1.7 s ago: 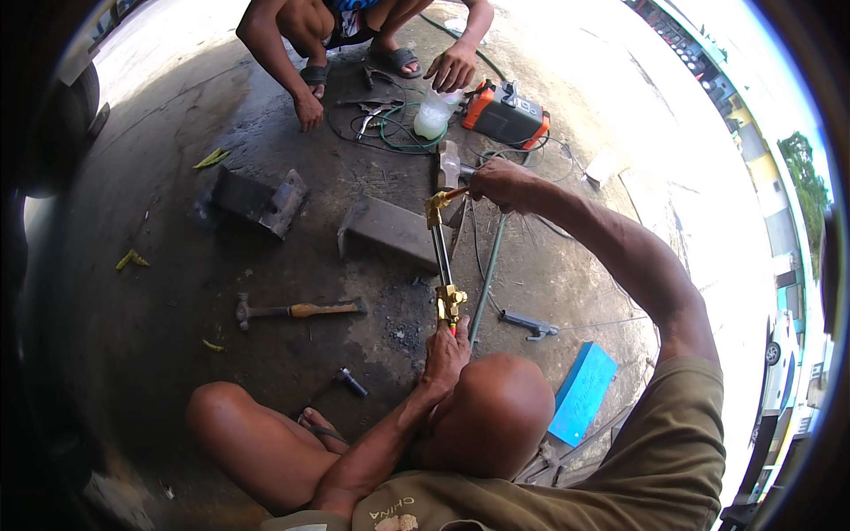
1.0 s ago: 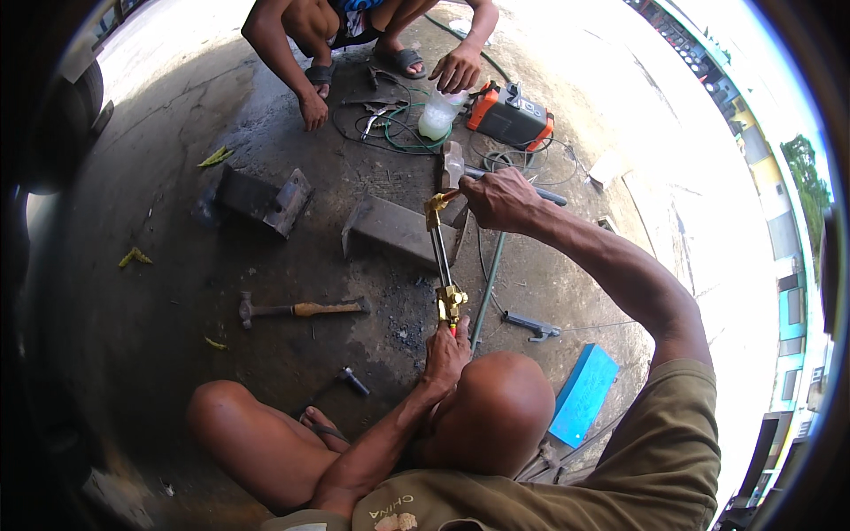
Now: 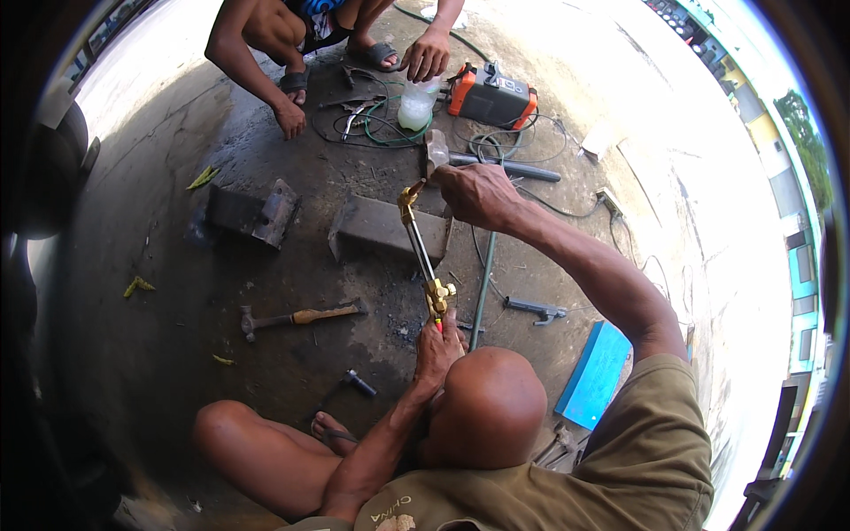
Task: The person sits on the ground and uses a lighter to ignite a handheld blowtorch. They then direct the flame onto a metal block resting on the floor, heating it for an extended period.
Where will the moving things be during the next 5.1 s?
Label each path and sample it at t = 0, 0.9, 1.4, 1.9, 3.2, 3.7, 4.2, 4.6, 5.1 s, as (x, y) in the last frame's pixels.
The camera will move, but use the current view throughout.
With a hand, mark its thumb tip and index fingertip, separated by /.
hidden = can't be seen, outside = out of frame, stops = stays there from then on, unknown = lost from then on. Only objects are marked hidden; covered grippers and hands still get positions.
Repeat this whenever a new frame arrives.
right hand: (446, 188)/(449, 185) (442, 192)/(432, 182) (443, 184)/(445, 179) stops

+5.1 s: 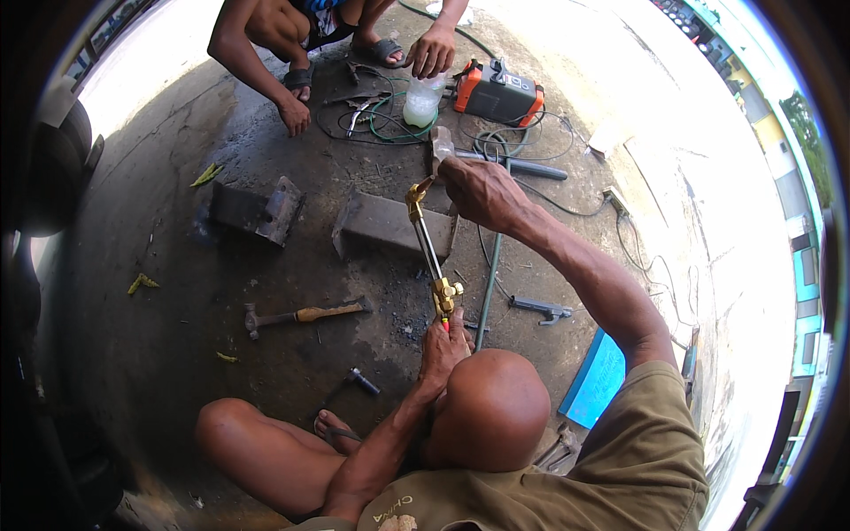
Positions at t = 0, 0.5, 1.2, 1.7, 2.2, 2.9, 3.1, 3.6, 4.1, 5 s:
brass and steel cutting torch: (438, 276) (439, 277) (425, 279) (415, 283) (414, 284) (415, 284) (415, 284) (415, 284) (422, 283) (422, 286)
left hand: (459, 308)/(463, 335) (462, 310)/(464, 330) (450, 309)/(449, 326) (440, 307)/(447, 332) (439, 309)/(446, 333) (438, 309)/(445, 335) (438, 308)/(446, 335) (439, 310)/(446, 336) (446, 308)/(450, 331) (450, 310)/(452, 331)
right hand: (451, 183)/(456, 179) (452, 182)/(452, 177) (443, 185)/(434, 179) (425, 190)/(421, 191) (409, 192)/(404, 193) stops

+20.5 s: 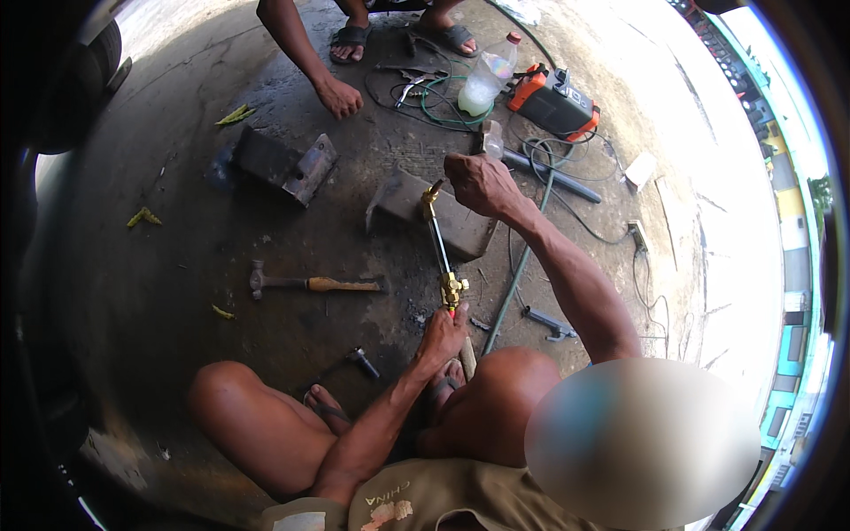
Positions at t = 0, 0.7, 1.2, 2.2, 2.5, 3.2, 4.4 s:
right hand: (458, 177)/(460, 174) (463, 185)/(465, 181) (462, 182)/(464, 181) (457, 177)/(459, 177) (458, 182)/(460, 181) (454, 184)/(455, 178) (460, 190)/(464, 194)

